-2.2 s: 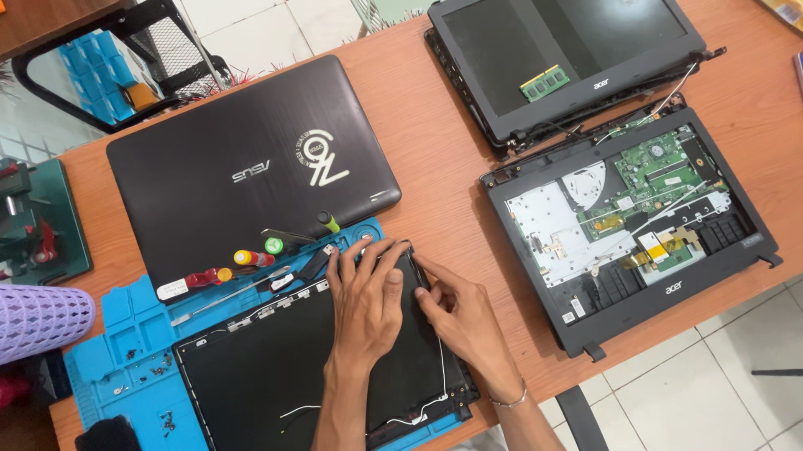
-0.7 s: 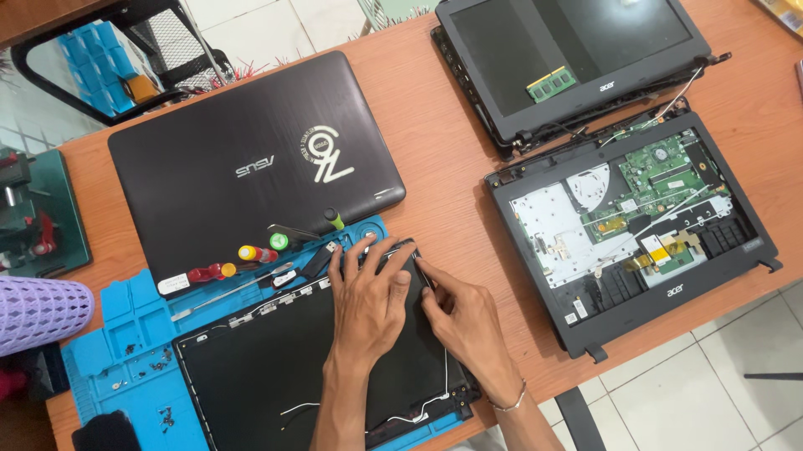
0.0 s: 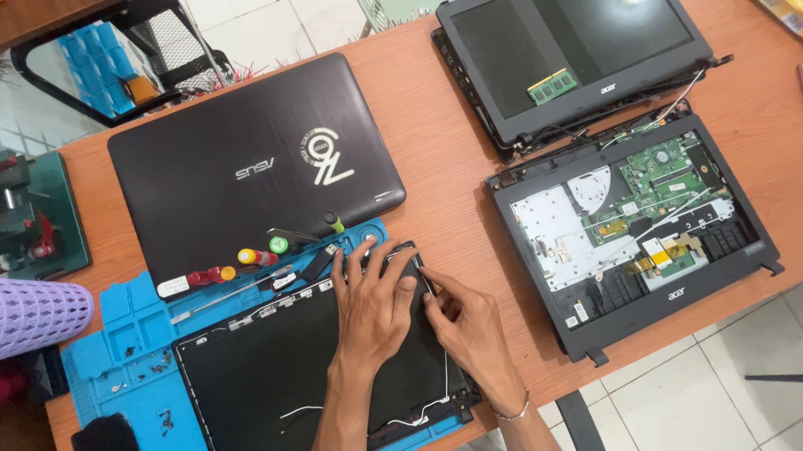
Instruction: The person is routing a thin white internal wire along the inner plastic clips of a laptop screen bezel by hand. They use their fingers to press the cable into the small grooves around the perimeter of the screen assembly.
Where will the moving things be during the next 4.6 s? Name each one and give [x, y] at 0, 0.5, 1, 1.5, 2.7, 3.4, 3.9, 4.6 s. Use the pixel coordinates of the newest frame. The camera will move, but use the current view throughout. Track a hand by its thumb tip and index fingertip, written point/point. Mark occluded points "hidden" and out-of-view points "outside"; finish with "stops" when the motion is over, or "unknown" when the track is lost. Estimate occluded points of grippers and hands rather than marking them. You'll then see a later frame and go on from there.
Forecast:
right hand: [428, 298]/[425, 270] [432, 302]/[427, 276] [440, 295]/[432, 272] [444, 296]/[436, 268] [433, 297]/[427, 265] [430, 297]/[422, 261] [429, 309]/[424, 272] [430, 316]/[425, 278]

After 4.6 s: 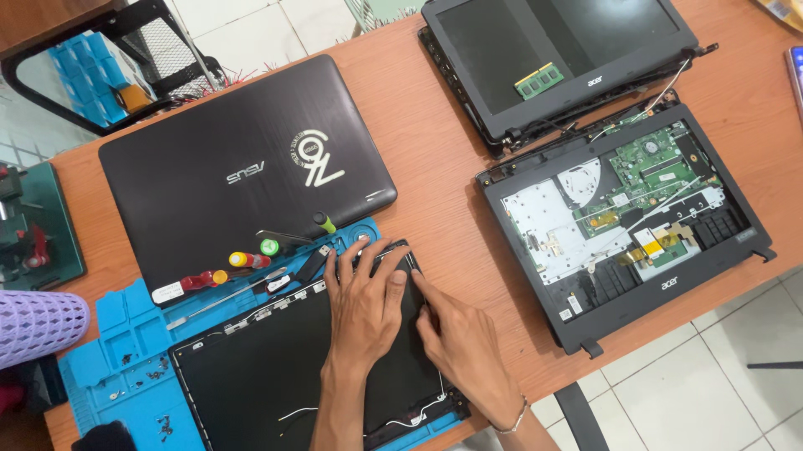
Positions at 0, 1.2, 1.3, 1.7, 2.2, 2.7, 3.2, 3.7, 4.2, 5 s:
thin white wire: [440, 376] [441, 381] [441, 381] [440, 376] [441, 370] [442, 364] [443, 359] [443, 371] stops
right hand: [424, 313]/[418, 275] [420, 316]/[421, 267] [421, 317]/[420, 267] [424, 309]/[420, 272] [435, 308]/[431, 276] [441, 301]/[437, 275] [446, 298]/[440, 271] [434, 317]/[427, 279] [434, 317]/[425, 276] [428, 321]/[423, 282]

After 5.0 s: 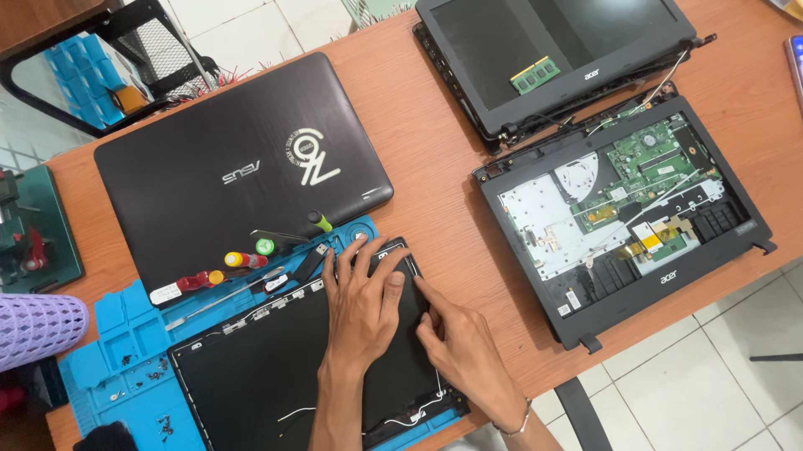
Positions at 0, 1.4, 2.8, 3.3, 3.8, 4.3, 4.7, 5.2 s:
thin white wire: [438, 373] [439, 365] [440, 364] [438, 354] stops
left hand: [398, 270]/[406, 252] [398, 268]/[405, 250] [400, 270]/[397, 243] [393, 259]/[394, 241] [385, 264]/[395, 242] [381, 269]/[388, 245] [387, 272]/[388, 244] [391, 273]/[390, 244]
right hand: [424, 320]/[419, 281] [432, 324]/[425, 287] [420, 297]/[421, 275] [430, 258]/[428, 242] [406, 237]/[405, 243] [414, 241]/[405, 238] stops

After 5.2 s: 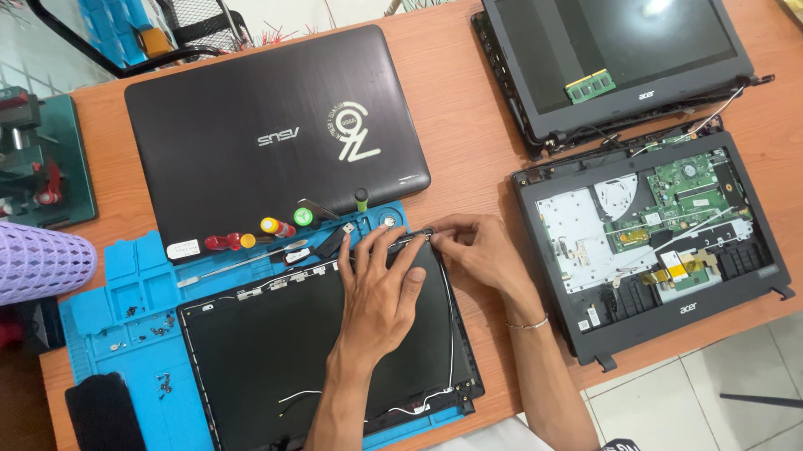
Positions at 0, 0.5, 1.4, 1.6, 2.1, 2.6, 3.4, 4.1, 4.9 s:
thin white wire: [452, 355] [448, 358] [436, 370] [431, 370] [428, 371] [430, 371] [433, 325] [432, 323] [424, 319]
left hand: [423, 268]/[421, 239] [419, 271]/[410, 242] [378, 267]/[384, 257] [392, 274]/[394, 255] [395, 277]/[399, 255] [398, 280]/[399, 257] [432, 346]/[424, 353] [435, 342]/[426, 343] [426, 334]/[420, 325]
right hand: [438, 238]/[431, 231] [439, 235]/[436, 230] [431, 241]/[428, 246] [428, 247]/[421, 247] [430, 249]/[422, 249] [429, 256]/[420, 248] [435, 265]/[422, 247] [433, 283]/[420, 250] [434, 286]/[418, 249]

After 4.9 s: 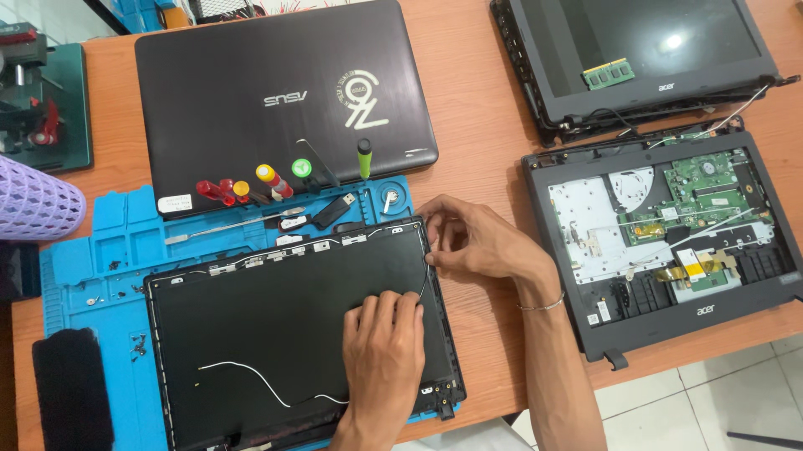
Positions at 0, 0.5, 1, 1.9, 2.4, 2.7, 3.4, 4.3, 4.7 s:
thin white wire: [420, 296] [426, 284] [429, 273] [435, 282] [430, 314] [430, 314] [433, 329] [441, 335] [436, 369]
left hand: [421, 311]/[416, 301] [429, 300]/[423, 292] [427, 306]/[427, 273] [438, 302]/[434, 274] [435, 334]/[422, 313] [427, 336]/[425, 321] [434, 343]/[425, 326] [436, 352]/[433, 334] [287, 327]/[269, 293]
right hand: [432, 263]/[418, 224] [431, 263]/[417, 223] [434, 258]/[418, 222] [436, 261]/[419, 224] [438, 259]/[418, 221] [438, 260]/[418, 222] [435, 274]/[418, 220] [442, 294]/[459, 284] [430, 311]/[444, 301]

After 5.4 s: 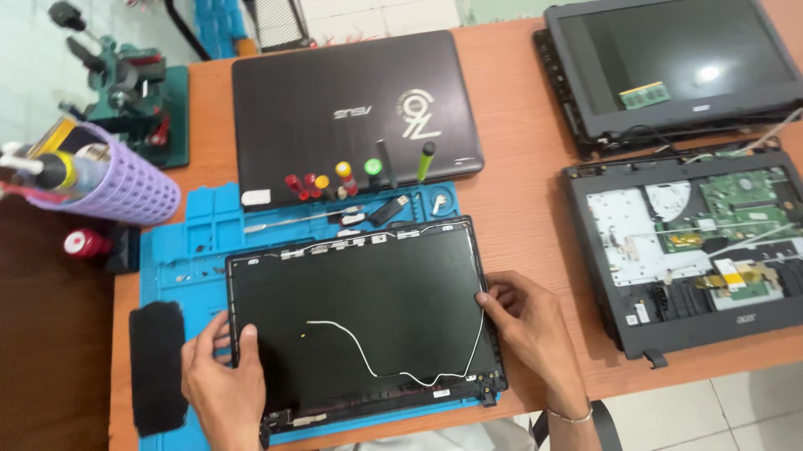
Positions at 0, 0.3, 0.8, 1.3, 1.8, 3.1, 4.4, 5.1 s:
thin white wire: [476, 343] [476, 343] [500, 322] [512, 320] [509, 321] [504, 341] [509, 338] [512, 334]
black laptop screen assembly: [364, 322] [357, 307] [362, 304] [361, 297] stops
left hand: [249, 327]/[224, 312] [244, 316]/[223, 302] [371, 287]/[364, 257] [453, 264]/[475, 243] [449, 262]/[474, 243] [449, 255]/[472, 246] [445, 268]/[472, 246] [444, 266]/[472, 253]
right hand: [480, 298]/[485, 286] [479, 280]/[483, 268] [482, 295]/[499, 293] [487, 298]/[491, 295] [486, 308]/[499, 309] [486, 283]/[494, 284] [487, 269]/[493, 269] [490, 265]/[499, 266]

